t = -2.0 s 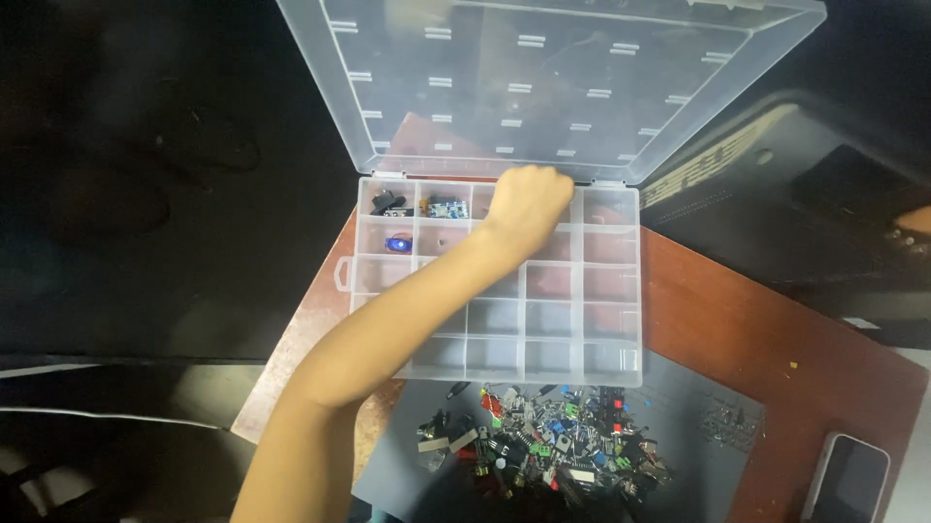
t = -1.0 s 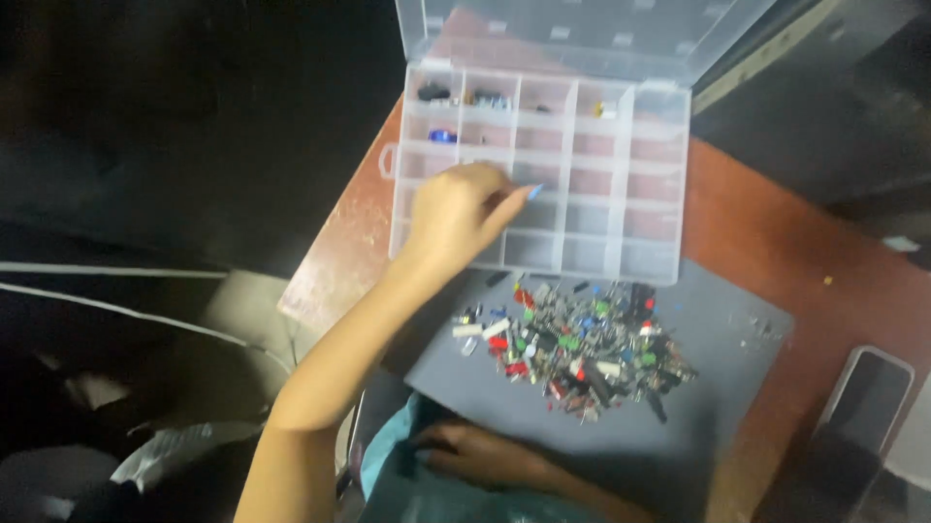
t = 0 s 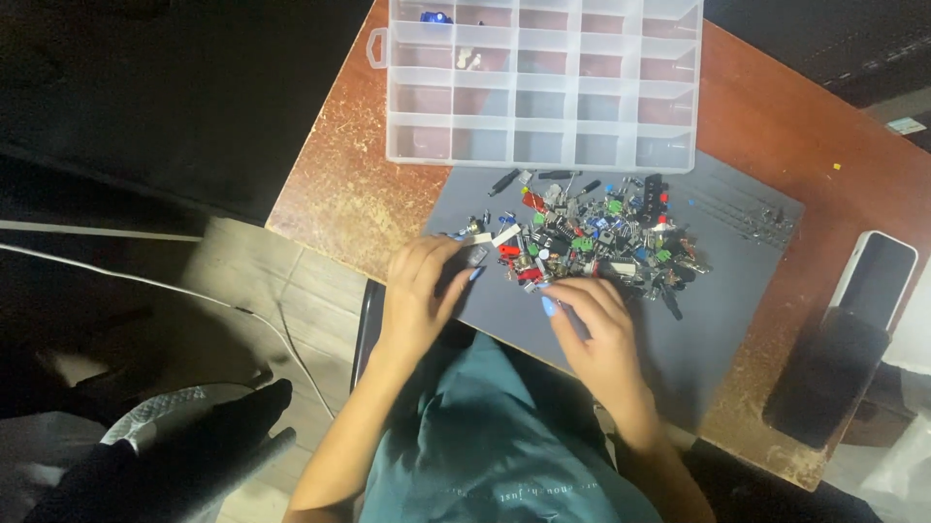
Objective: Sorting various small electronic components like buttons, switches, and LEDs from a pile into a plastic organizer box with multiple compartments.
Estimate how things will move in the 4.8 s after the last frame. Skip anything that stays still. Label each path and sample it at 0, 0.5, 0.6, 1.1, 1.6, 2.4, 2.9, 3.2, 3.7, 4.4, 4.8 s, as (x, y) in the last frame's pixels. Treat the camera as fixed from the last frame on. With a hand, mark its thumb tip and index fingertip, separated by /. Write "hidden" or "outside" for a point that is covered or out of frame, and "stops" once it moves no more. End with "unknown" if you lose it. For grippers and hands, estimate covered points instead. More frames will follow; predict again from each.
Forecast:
white ceramic block resistor: (506, 234) (506, 234) (506, 234) (506, 234) (496, 232) (533, 253) (535, 255) (532, 255) (532, 255) (544, 253) (548, 249)
left hand: (473, 271)/(463, 241) (461, 272)/(466, 247) (464, 269)/(468, 245) (474, 255)/(477, 232) (480, 244)/(483, 231) (510, 245)/(510, 230) (523, 242)/(526, 229) (523, 246)/(525, 229) (523, 247)/(523, 230) (538, 250)/(535, 232) (548, 243)/(546, 228)
right hand: (553, 306)/(540, 290) (549, 302)/(542, 288) (551, 299)/(544, 285) (542, 278)/(536, 269) (527, 265)/(530, 230) (539, 259)/(545, 244) (539, 258)/(546, 244) (541, 255)/(545, 247) (540, 257)/(544, 243) (570, 246)/(555, 232) (577, 246)/(559, 226)

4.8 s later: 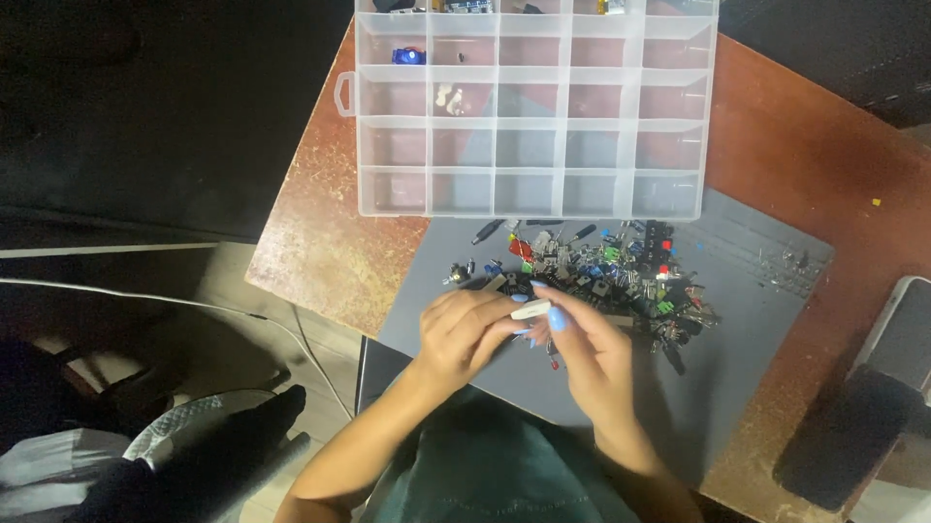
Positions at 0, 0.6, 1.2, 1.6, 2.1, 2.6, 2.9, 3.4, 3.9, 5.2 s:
white ceramic block resistor: (531, 311) (541, 315) (551, 319) (544, 330) (538, 319) (523, 301) (553, 300) (705, 48) (661, 6) hidden
left hand: (523, 320)/(522, 303) (546, 331)/(544, 305) (543, 325)/(547, 310) (546, 327)/(547, 315) (541, 321)/(541, 308) (521, 312)/(520, 290) (542, 310)/(545, 290) (538, 280)/(531, 274) (522, 275)/(523, 274) (494, 308)/(500, 290)
right hand: (557, 317)/(541, 290) (535, 333)/(547, 289) (545, 329)/(554, 300) (572, 318)/(562, 297) (566, 315)/(556, 295) (543, 328)/(547, 293) (546, 315)/(553, 286) (709, 66)/(703, 43) outside (542, 330)/(546, 314)

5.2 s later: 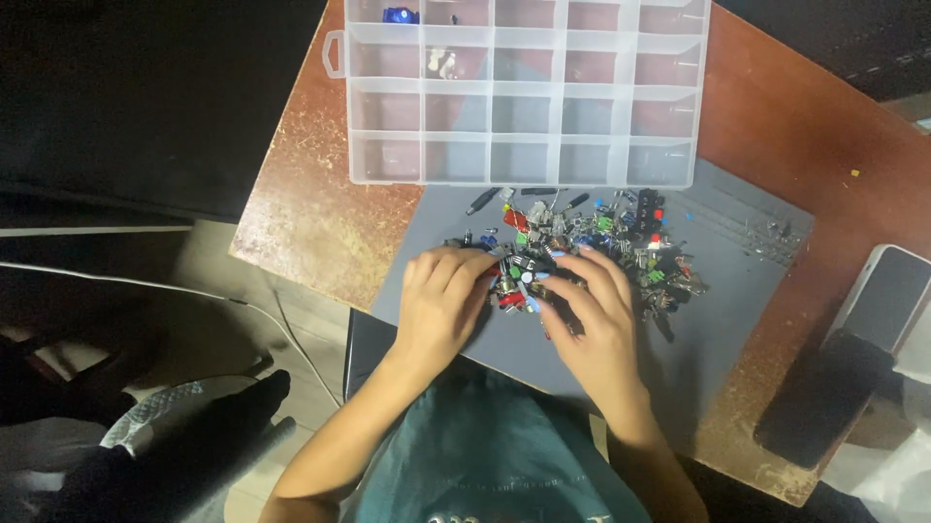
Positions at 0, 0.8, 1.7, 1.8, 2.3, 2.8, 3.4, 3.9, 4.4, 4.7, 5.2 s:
white ceramic block resistor: hidden (513, 279) (515, 293) (515, 295) (511, 307) (516, 306) (714, 20) outside hidden hidden hidden
left hand: (490, 275)/(496, 256) (502, 290)/(508, 279) (502, 303)/(504, 295) (506, 307)/(506, 297) (510, 312)/(509, 289) (506, 308)/(507, 294) (487, 299)/(489, 293) (473, 291)/(477, 288) (475, 289)/(477, 286) (498, 302)/(504, 297) (543, 324)/(561, 299)
right hand: (537, 297)/(542, 280) (524, 297)/(525, 267) (532, 301)/(527, 279) (532, 301)/(525, 276) (512, 319)/(508, 273) (520, 320)/(519, 295) (723, 53)/(718, 27) outside (686, 17)/outside (653, 213)/(641, 194) (590, 298)/(590, 270)

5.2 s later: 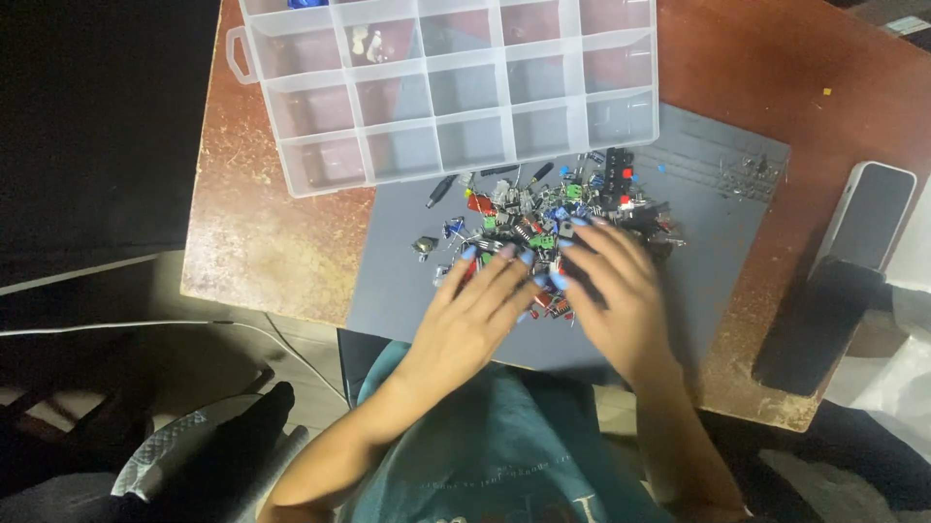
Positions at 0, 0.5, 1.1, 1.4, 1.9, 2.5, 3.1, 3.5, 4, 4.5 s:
black terminal block with red tabs: (620, 173) (620, 173) (620, 173) (613, 176) (610, 208) (530, 251) (537, 242) (536, 240) (543, 239) (540, 249)
left hand: (523, 309)/(537, 281) (512, 307)/(495, 240) (511, 305)/(520, 275) (502, 289)/(504, 256) (542, 304)/(561, 281) (515, 278)/(507, 244) (514, 257)/(511, 227) (506, 243)/(511, 217) (515, 243)/(521, 218) (520, 252)/(520, 226)
right hand: (567, 274)/(562, 245) (566, 252)/(561, 234) (542, 262)/(525, 245) (620, 195)/(611, 167) (620, 219)/(631, 186) (533, 265)/(540, 235) (543, 265)/(545, 232) (555, 255)/(548, 243) (556, 255)/(539, 253) (559, 273)/(565, 285)

